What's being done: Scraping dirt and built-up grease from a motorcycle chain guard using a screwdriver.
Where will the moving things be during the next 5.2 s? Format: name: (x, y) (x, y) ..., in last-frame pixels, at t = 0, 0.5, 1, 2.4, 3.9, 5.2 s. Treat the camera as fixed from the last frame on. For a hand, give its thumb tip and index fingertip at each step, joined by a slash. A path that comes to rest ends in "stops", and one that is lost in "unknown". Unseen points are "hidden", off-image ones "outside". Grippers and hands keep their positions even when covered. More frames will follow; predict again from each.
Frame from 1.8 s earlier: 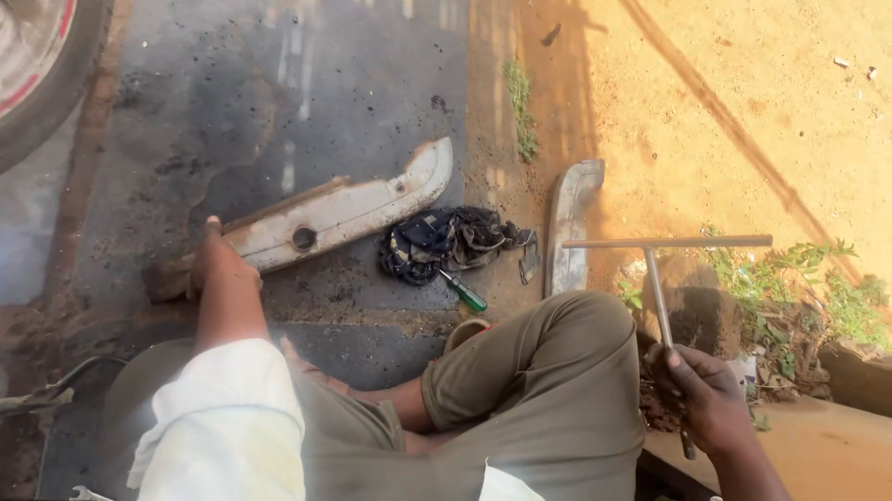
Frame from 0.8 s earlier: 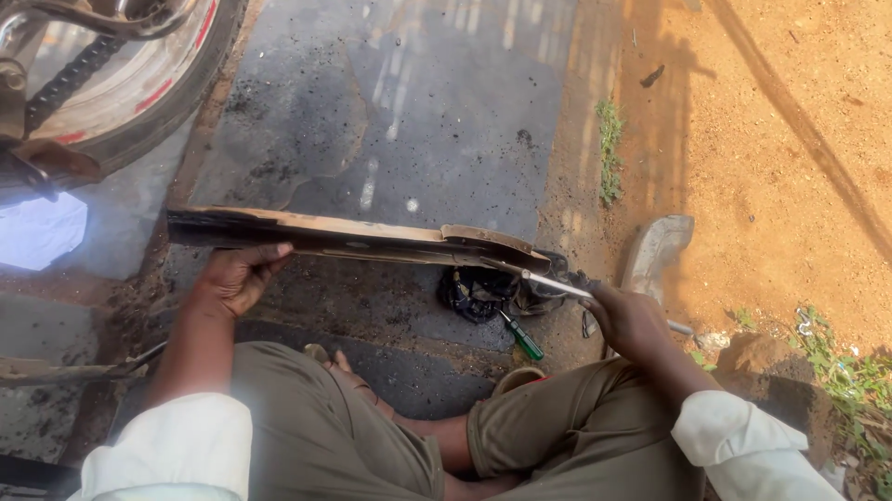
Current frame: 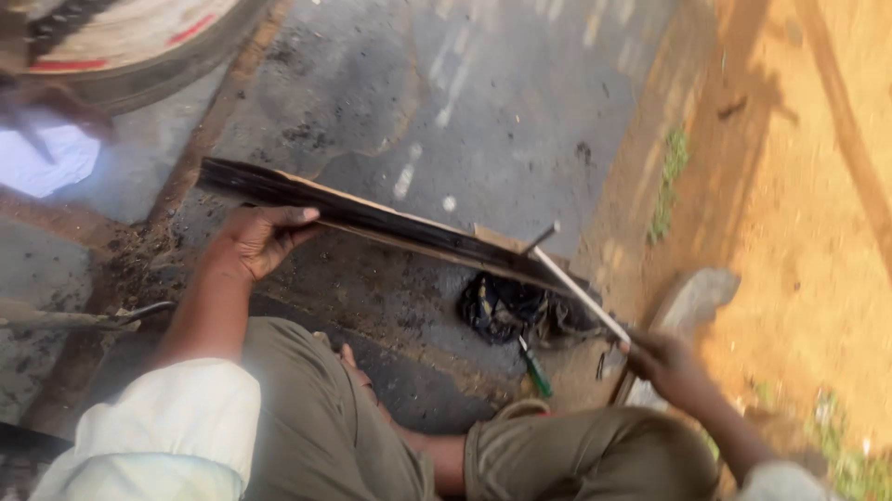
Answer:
T-handle socket wrench: (578, 294) (592, 314) (578, 306) (581, 324) (568, 298) (580, 311)
right hand: (621, 344)/(609, 344) (629, 346)/(635, 362) (619, 345)/(633, 363) (620, 347)/(633, 364) (612, 335)/(625, 353) (616, 333)/(629, 350)

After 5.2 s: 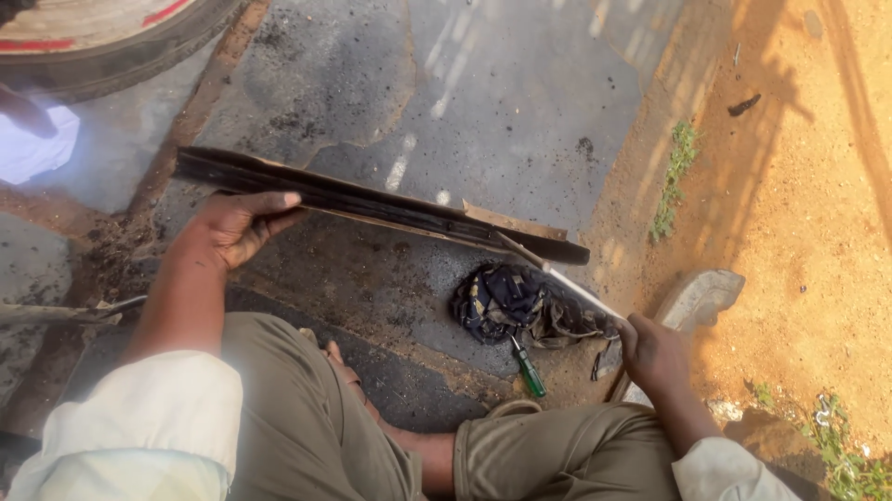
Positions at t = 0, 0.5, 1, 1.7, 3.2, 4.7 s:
rusty metal chain guard with round hole: (379, 209) (384, 204) (329, 268) (322, 289) (303, 216) (332, 233)
T-handle socket wrench: (581, 294) (635, 288) (583, 189) (560, 180) stops
green-handled screwdriver: (525, 365) (525, 365) (525, 365) (580, 366) (466, 269) (470, 304)
left hand: (294, 192)/(292, 184) (309, 193)/(302, 179) (320, 326)/(266, 211) (312, 345)/(256, 216) (137, 198)/(182, 162) (178, 196)/(214, 168)
right hand: (617, 318)/(631, 335) (649, 315)/(647, 336) (618, 267)/(627, 262) (590, 400)/(590, 393) (479, 298)/(480, 302) (483, 326)/(470, 301)

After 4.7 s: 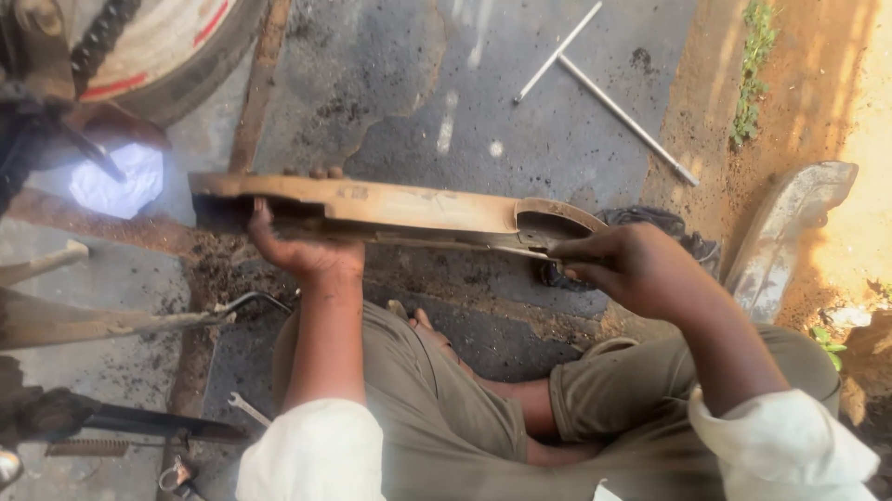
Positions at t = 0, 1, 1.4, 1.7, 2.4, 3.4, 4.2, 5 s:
rusty metal chain guard with round hole: (397, 216) (403, 219) (421, 221) (420, 219) (430, 212) (405, 189) (417, 204) (409, 218)
green-handled screwdriver: (544, 256) (535, 262) (521, 250) (514, 248) (460, 251) (567, 244) (624, 252) (614, 279)
left hand: (261, 210)/(282, 179) (270, 204)/(295, 178) (275, 202)/(301, 174) (274, 199)/(304, 173) (249, 205)/(278, 168) (328, 177)/(313, 183) (334, 204)/(324, 169) (337, 223)/(311, 164)
right hand: (562, 275)/(543, 253) (548, 273)/(552, 252) (538, 257)/(534, 255) (522, 265)/(518, 247) (466, 273)/(464, 256) (606, 265)/(599, 232) (653, 261)/(654, 249) (626, 291)/(623, 275)

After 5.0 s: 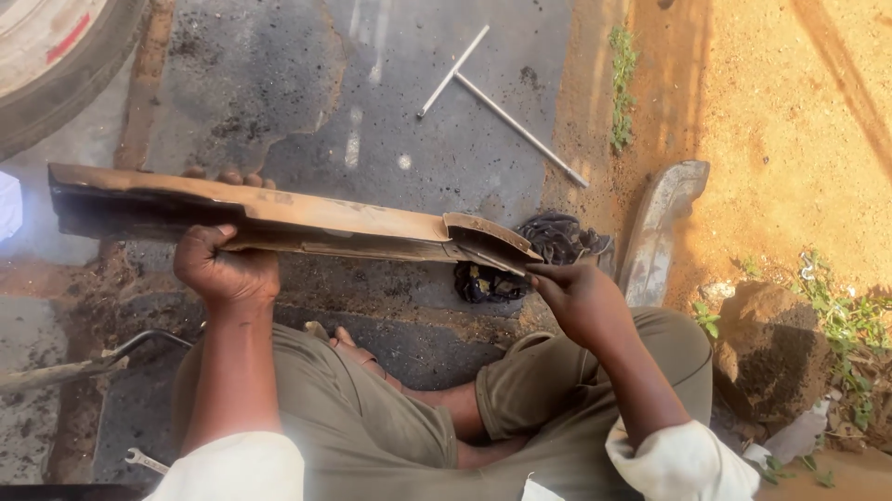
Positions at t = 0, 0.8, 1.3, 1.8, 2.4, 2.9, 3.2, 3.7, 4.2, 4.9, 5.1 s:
rusty metal chain guard with round hole: (314, 223) (283, 227) (286, 226) (289, 224) (296, 223) (330, 248) (407, 298) (487, 352) (510, 340) (435, 226) (496, 252)
green-handled screwdriver: (519, 267) (533, 294) (534, 295) (512, 294) (515, 284) (704, 307) (829, 355) outside outside (551, 290) (540, 279)
left hand: (231, 231)/(198, 171) (189, 231)/(163, 170) (176, 231)/(154, 159) (181, 232)/(161, 165) (181, 227)/(156, 151) (250, 256)/(170, 199) (414, 291)/(246, 209) (531, 336)/(335, 266) (572, 317)/(405, 217) (421, 288)/(327, 238) (487, 370)/(443, 301)
right hand: (532, 277)/(529, 263) (547, 304)/(546, 290) (552, 307)/(551, 294) (541, 310)/(538, 296) (539, 301)/(536, 284) (724, 340)/(723, 312) (855, 387)/(833, 364) outside outside (537, 269)/(510, 279) (532, 242)/(489, 256)

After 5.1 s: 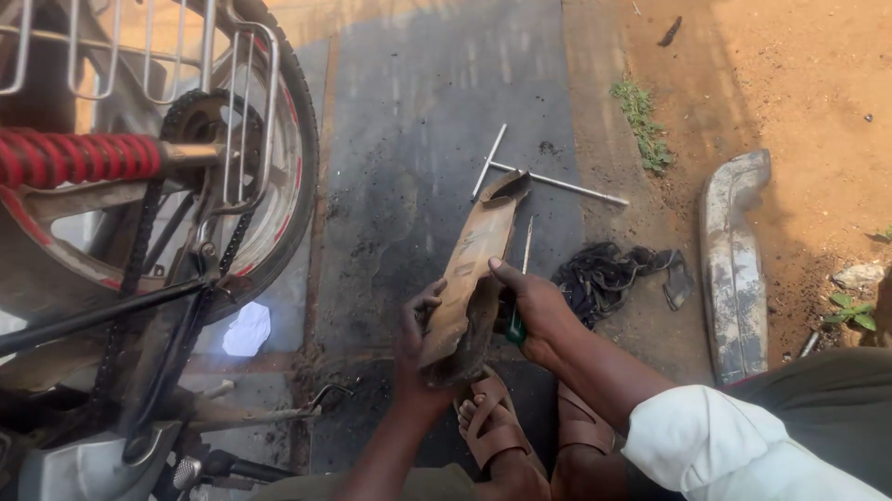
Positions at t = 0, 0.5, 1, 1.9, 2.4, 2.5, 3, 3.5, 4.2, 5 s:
rusty metal chain guard with round hole: (474, 271) (489, 259) (510, 263) (505, 260) (502, 264) (502, 265) (493, 261) (489, 267) (488, 265) (493, 260)
green-handled screwdriver: (523, 285) (504, 265) (644, 427) (565, 397) (560, 407) (557, 402) (581, 417) (580, 404) (553, 391) (525, 384)
left hand: (477, 347)/(439, 306) (475, 305)/(519, 300) (482, 305)/(553, 300) (470, 312)/(542, 297) (465, 311)/(540, 296) (462, 311)/(539, 298) (441, 310)/(524, 296) (436, 308)/(519, 299) stops
right hand: (498, 260)/(488, 279) (493, 299)/(507, 282) (679, 477)/(676, 433) (583, 441)/(573, 404) (584, 451)/(569, 411) (590, 454)/(569, 411) (621, 461)/(588, 417) (615, 435)/(591, 406) (588, 421)/(565, 396) (559, 426)/(538, 397)

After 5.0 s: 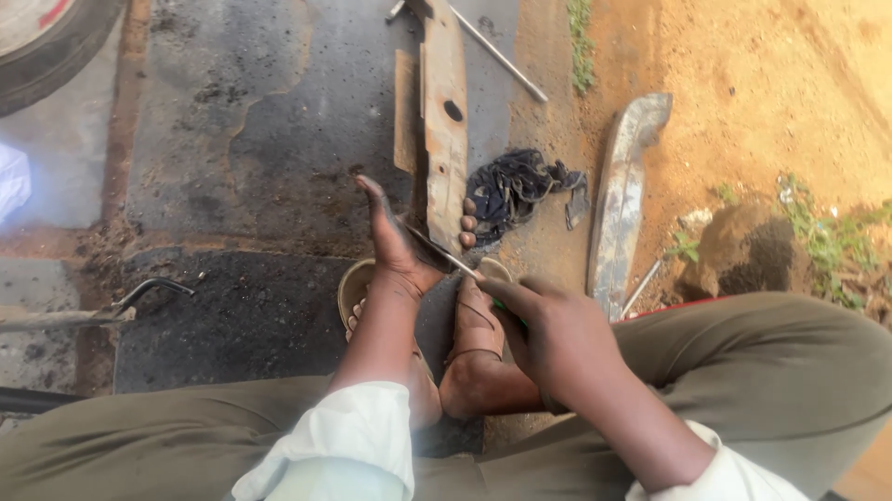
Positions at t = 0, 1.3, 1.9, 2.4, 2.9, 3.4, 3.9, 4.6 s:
green-handled screwdriver: (474, 274) (506, 304) (501, 309) (480, 292) (485, 300) (487, 294) stops
left hand: (350, 180)/(459, 180) (352, 180)/(461, 176) (330, 178)/(439, 171) (330, 174)/(440, 169) (323, 174)/(437, 167) (326, 177)/(444, 171) (363, 170)/(459, 175) (359, 173)/(460, 171)
right hand: (509, 320)/(488, 289) (541, 343)/(516, 307) (536, 340)/(515, 312) (515, 324)/(495, 296) (517, 331)/(492, 300) (523, 324)/(499, 296) (513, 344)/(494, 308) (519, 336)/(498, 302)

